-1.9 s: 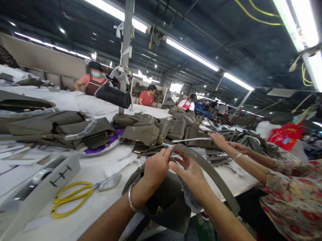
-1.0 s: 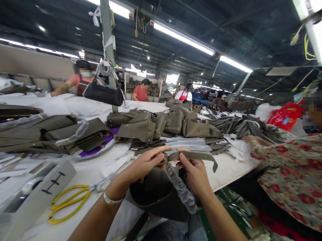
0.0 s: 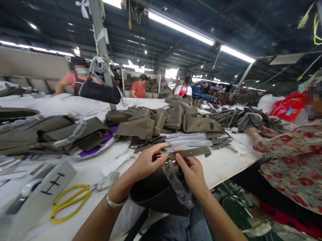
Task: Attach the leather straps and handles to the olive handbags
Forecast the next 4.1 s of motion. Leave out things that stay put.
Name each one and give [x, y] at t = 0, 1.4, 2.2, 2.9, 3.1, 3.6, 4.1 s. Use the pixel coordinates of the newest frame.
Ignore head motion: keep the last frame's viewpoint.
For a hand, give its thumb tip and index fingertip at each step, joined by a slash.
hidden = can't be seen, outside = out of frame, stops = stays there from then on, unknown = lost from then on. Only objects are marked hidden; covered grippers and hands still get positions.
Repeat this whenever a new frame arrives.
olive leather handbag: [158, 190] [155, 193] [157, 195] [153, 190] [146, 191] [152, 193] [161, 193]
plastic-wrapped olive handle strap: [176, 182] [186, 183] [184, 189] [189, 180] [179, 193] [176, 185] [179, 196]
left hand: [167, 156]/[170, 146] [157, 160]/[154, 148] [155, 160]/[156, 152] [103, 155]/[101, 153] [118, 146]/[116, 144] [135, 172]/[142, 161] [151, 169]/[150, 159]
right hand: [177, 156]/[173, 151] [227, 114]/[208, 123] [155, 169]/[155, 151] [158, 162]/[157, 153] [138, 158]/[135, 137] [181, 106]/[178, 98] [168, 156]/[175, 168]

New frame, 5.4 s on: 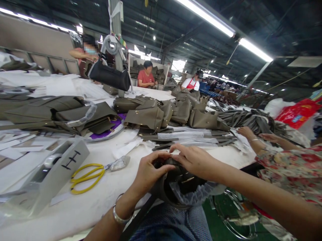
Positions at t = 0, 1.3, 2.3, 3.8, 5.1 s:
olive leather handbag: [180, 184] [188, 177] [199, 168] [202, 169] [194, 175]
plastic-wrapped olive handle strap: [197, 194] hidden [208, 113] [224, 130] [190, 122]
left hand: [175, 167]/[172, 158] [145, 151]/[145, 142] [189, 136]/[187, 143] [194, 143]/[196, 144] [195, 165]/[187, 164]
right hand: [174, 155]/[171, 154] [172, 147]/[167, 145] [217, 114]/[211, 107] [181, 163]/[175, 157] [205, 168]/[202, 166]

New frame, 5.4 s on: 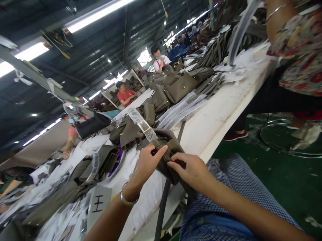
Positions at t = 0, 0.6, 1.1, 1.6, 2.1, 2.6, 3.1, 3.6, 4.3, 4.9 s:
olive leather handbag: [169, 155] [167, 157] [168, 156] [164, 155] [162, 155] [164, 154] [165, 155] [164, 157] stops
plastic-wrapped olive handle strap: [135, 116] [135, 117] [135, 117] [123, 124] [123, 124] [129, 119] [133, 116] [134, 116] [137, 116] [138, 116]
white T-handle screwdriver: hidden hidden hidden hidden hidden [199, 139] [209, 136] [187, 165] [187, 154] [188, 171]
left hand: [166, 146]/[165, 149] [167, 151]/[166, 152] [163, 150]/[164, 155] [156, 158]/[156, 164] [156, 157]/[157, 163] [161, 152]/[163, 157] [164, 147]/[166, 152] [166, 147]/[167, 152] [169, 149]/[169, 152] [169, 149]/[170, 154]
right hand: [170, 163]/[171, 165] [171, 160]/[172, 165] [169, 159]/[175, 167] [167, 136]/[165, 135] [172, 130]/[172, 126] [205, 136]/[199, 133] [205, 138]/[199, 132] [174, 165]/[173, 161] [171, 155]/[176, 160] [171, 169]/[171, 175]

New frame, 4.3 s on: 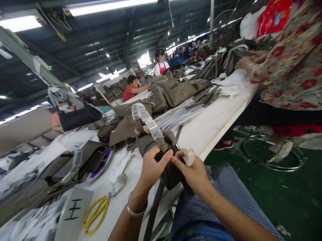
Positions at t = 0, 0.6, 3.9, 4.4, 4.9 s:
white T-handle screwdriver: [188, 156] [191, 173] [187, 157] [180, 138] [176, 154]
olive leather handbag: [122, 132] [122, 132] [127, 119] [152, 163] [152, 167]
left hand: [170, 150]/[169, 153] [170, 149]/[169, 155] [97, 114]/[103, 107] [133, 128]/[140, 129] [138, 140]/[142, 139]
right hand: [172, 156]/[176, 162] [173, 170]/[172, 177] [184, 157]/[180, 151] [177, 140]/[176, 137] [167, 155]/[166, 152]

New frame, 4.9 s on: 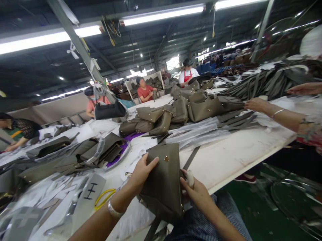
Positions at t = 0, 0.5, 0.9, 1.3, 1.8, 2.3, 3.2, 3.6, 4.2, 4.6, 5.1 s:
white T-handle screwdriver: [189, 178] [220, 169] [185, 157] [189, 156] [189, 156] [194, 160] [205, 159] [214, 159] stops
olive leather handbag: [162, 181] [164, 166] [163, 171] [164, 175] [164, 176] [164, 176] [164, 176] [165, 171] stops
plastic-wrapped olive handle strap: hidden hidden hidden hidden hidden hidden hidden hidden hidden [210, 133] [218, 130]
left hand: [157, 155]/[160, 153] [170, 184]/[178, 180] [161, 169]/[161, 167] [147, 172]/[154, 166] [155, 178]/[157, 154] [150, 184]/[167, 156] [171, 176]/[176, 152] [171, 176]/[173, 145] [177, 141]/[176, 142] [207, 141]/[204, 137] [205, 133]/[205, 132]
right hand: [180, 176]/[178, 170] [206, 165]/[203, 160] [188, 160]/[180, 149] [191, 160]/[184, 149] [187, 159]/[182, 152] [190, 164]/[186, 155] [200, 159]/[201, 150] [211, 161]/[205, 151] [196, 175]/[187, 170] [208, 172]/[201, 170] [224, 151]/[215, 150]

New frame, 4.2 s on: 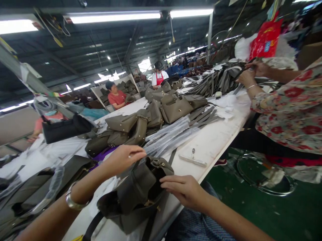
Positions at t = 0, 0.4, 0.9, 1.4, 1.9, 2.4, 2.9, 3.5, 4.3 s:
plastic-wrapped olive handle strap: hidden [183, 133] [188, 132] [162, 149] [119, 173] [126, 184] [113, 187] [107, 184] [118, 180]
left hand: [147, 155]/[148, 155] [181, 142]/[178, 139] [176, 137]/[177, 135] [134, 157]/[137, 146] [86, 185]/[88, 180] [139, 181]/[142, 170] [130, 181]/[134, 174] [128, 182]/[138, 172] [136, 179]/[144, 170]
right hand: [171, 190]/[160, 188] [183, 180]/[177, 179] [194, 153]/[187, 152] [199, 143]/[193, 143] [174, 151]/[168, 152] [173, 157]/[168, 158] [187, 150]/[183, 150] [186, 160]/[186, 156] [187, 160]/[185, 156]

